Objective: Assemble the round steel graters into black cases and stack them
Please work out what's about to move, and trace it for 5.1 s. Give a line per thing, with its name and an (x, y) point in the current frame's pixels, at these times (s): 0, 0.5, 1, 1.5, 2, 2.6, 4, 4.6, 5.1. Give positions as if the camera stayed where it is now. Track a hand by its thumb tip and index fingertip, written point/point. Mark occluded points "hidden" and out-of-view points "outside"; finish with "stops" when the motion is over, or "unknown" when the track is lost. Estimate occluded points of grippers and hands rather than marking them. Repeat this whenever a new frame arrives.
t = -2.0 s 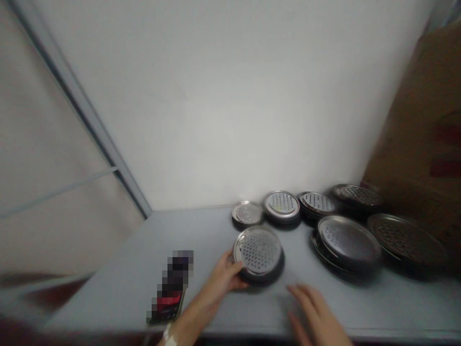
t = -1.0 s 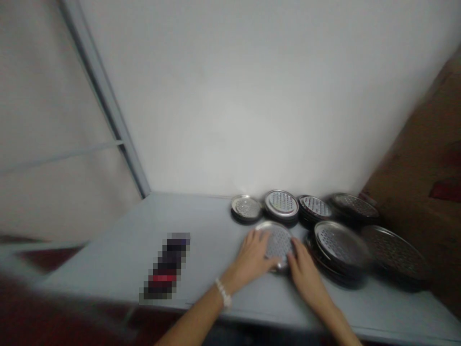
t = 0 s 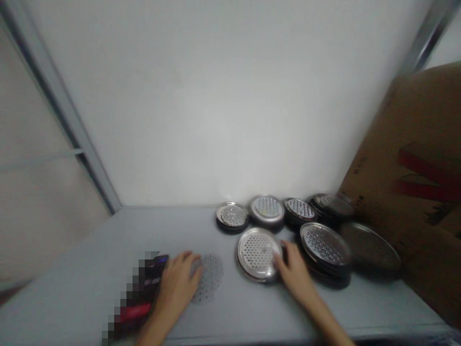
small flat perforated steel disc: (204, 278) (211, 268) (211, 268) (211, 268) (211, 268) (211, 268) (211, 268) (205, 259) (213, 253)
round perforated steel grater lid: (259, 254) (260, 253) (225, 226) (207, 240) (229, 291) (227, 308) (225, 307) stops
plain round steel tray: hidden hidden (259, 259) (258, 260) (260, 259) (261, 258) (246, 291) stops
round black case: (264, 260) (265, 258) (264, 262) (264, 261) (267, 260) (268, 259) (279, 263) stops
left hand: (199, 266)/(201, 259) (244, 238)/(247, 236) (205, 228)/(207, 224) (183, 250)/(190, 250) (209, 276)/(210, 261) (201, 289)/(211, 280) (211, 296)/(223, 280) (196, 247)/(197, 244) (205, 263)/(207, 243)
right hand: (278, 253)/(279, 242) (280, 246)/(276, 239) (283, 244)/(276, 243) (278, 248)/(276, 244) (278, 251)/(277, 243) (270, 285)/(267, 278) (269, 293)/(267, 275) (266, 306)/(264, 283) (261, 329)/(259, 284)

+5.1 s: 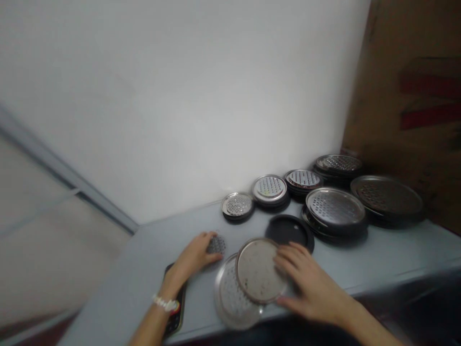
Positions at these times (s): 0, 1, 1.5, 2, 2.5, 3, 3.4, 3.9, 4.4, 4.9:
small flat perforated steel disc: (212, 249) (260, 261) (267, 262) (262, 267) (248, 279) hidden hidden hidden hidden hidden
round perforated steel grater lid: (240, 291) (240, 291) (240, 291) (231, 293) (221, 295) (244, 283) (247, 284) (248, 286) (248, 293) (245, 307)
plain round steel tray: (262, 271) (263, 272) (263, 269) (258, 268) (253, 274) (247, 289) (250, 291) hidden hidden hidden
left hand: (219, 256)/(218, 237) (262, 275)/(270, 251) (268, 279)/(272, 249) unknown
right hand: (281, 302)/(272, 263) (280, 295)/(273, 252) (278, 295)/(273, 260) (279, 293)/(275, 266) (273, 307)/(264, 276) (271, 311)/(263, 271) (271, 317)/(263, 272) (271, 317)/(264, 277) (270, 321)/(262, 287) (295, 263)/(291, 248)

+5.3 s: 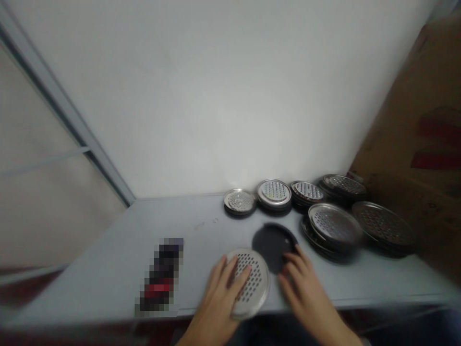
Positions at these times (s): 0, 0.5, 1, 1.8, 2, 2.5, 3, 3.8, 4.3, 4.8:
round perforated steel grater lid: (246, 283) (259, 258) (264, 254) (260, 259) (262, 265) (278, 253) hidden hidden hidden hidden
round black case: (275, 247) (272, 250) (269, 252) (266, 259) (269, 264) (279, 266) (277, 261) (265, 244) stops
small metal ring: (215, 221) (215, 221) (215, 221) (215, 221) (215, 221) (218, 227) (221, 234) (219, 237) (259, 256) (277, 256)
small metal hook clip: (200, 227) (200, 227) (200, 227) (200, 227) (200, 227) (200, 227) (200, 227) (200, 227) (200, 227) (210, 240)
left hand: (241, 312)/(251, 268) (263, 303)/(265, 250) (273, 276)/(270, 237) (210, 230)/(208, 224) (210, 227)/(209, 222) (214, 237)/(225, 231) (217, 240)/(220, 240) (212, 243)/(218, 244) (256, 261)/(258, 253) (221, 246)/(225, 240)
right hand: (284, 277)/(281, 278) (286, 242)/(283, 229) (281, 242)/(275, 233) (275, 270)/(277, 260) (275, 311)/(279, 274) (292, 271)/(293, 265) (290, 251)/(292, 242) (260, 270)/(243, 245) (263, 263)/(261, 254) (274, 254)/(277, 253)

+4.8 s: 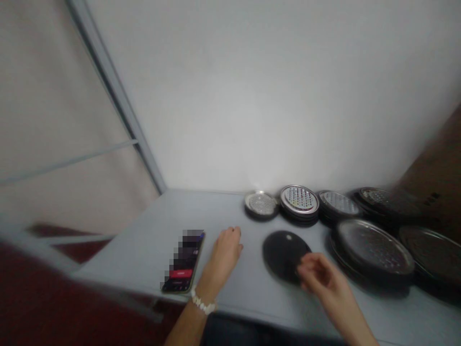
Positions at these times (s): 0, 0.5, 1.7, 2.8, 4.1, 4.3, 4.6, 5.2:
small metal ring: (300, 268) (294, 270) (295, 275) (303, 277) (292, 264) (289, 262) (290, 263) (294, 269)
small metal hook clip: (229, 235) (237, 252) (297, 277) (307, 282) (301, 271) stops
left hand: (239, 245)/(244, 240) (233, 259)/(241, 255) (299, 274)/(299, 271) (295, 275)/(305, 281) (298, 272)/(297, 269) (292, 263)/(289, 268) (293, 265)/(287, 264) (296, 277)/(298, 278)
right hand: (299, 265)/(300, 265) (294, 269)/(294, 269) (299, 269)/(297, 272) (303, 265)/(303, 264) (302, 273)/(302, 280) (300, 276)/(300, 281) (292, 275)/(295, 277) (291, 284)/(289, 291)

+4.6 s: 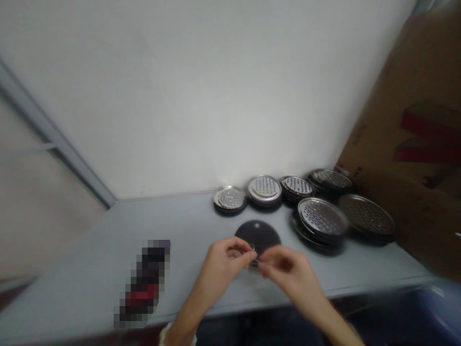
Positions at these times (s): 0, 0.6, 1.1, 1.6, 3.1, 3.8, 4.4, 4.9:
small metal ring: (254, 253) (259, 257) (264, 258) (265, 258) (262, 256) (258, 259) stops
small metal hook clip: (257, 260) (260, 263) (262, 264) (265, 265) (262, 259) (258, 261) stops
left hand: (257, 254)/(253, 254) (261, 264)/(263, 265) (261, 267)/(263, 272) (269, 274)/(268, 275) (260, 254)/(259, 250) (256, 258)/(259, 263) (251, 260)/(257, 269) (253, 262)/(258, 268)
right hand: (255, 264)/(260, 265) (259, 272)/(258, 278) (266, 260)/(264, 271) (267, 261)/(266, 275) (265, 260)/(263, 273) (264, 261)/(259, 265) (266, 268)/(259, 270) (268, 265)/(260, 270)

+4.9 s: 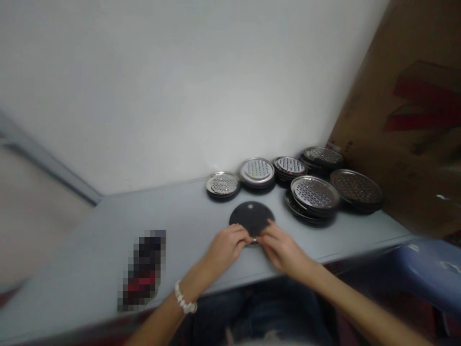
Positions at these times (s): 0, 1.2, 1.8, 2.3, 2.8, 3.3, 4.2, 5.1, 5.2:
round perforated steel grater lid: hidden (169, 201) (132, 203) (98, 205) stops
round black case: (252, 223) (175, 202) (138, 203) (104, 203) stops
round perforated steel grater lid: (223, 184) (223, 184) (223, 184) (223, 184) (221, 187) (239, 220) (205, 232) stops
round gold tray: hidden hidden hidden hidden hidden hidden (249, 217) (252, 237) (251, 239)
round black case: (223, 193) (223, 193) (223, 193) (223, 193) (223, 196) (245, 230) (266, 218) (270, 217) (272, 217)
left hand: (248, 241)/(253, 246) (156, 199)/(152, 202) unknown
right hand: (263, 243)/(255, 248) (281, 251)/(272, 235) unknown

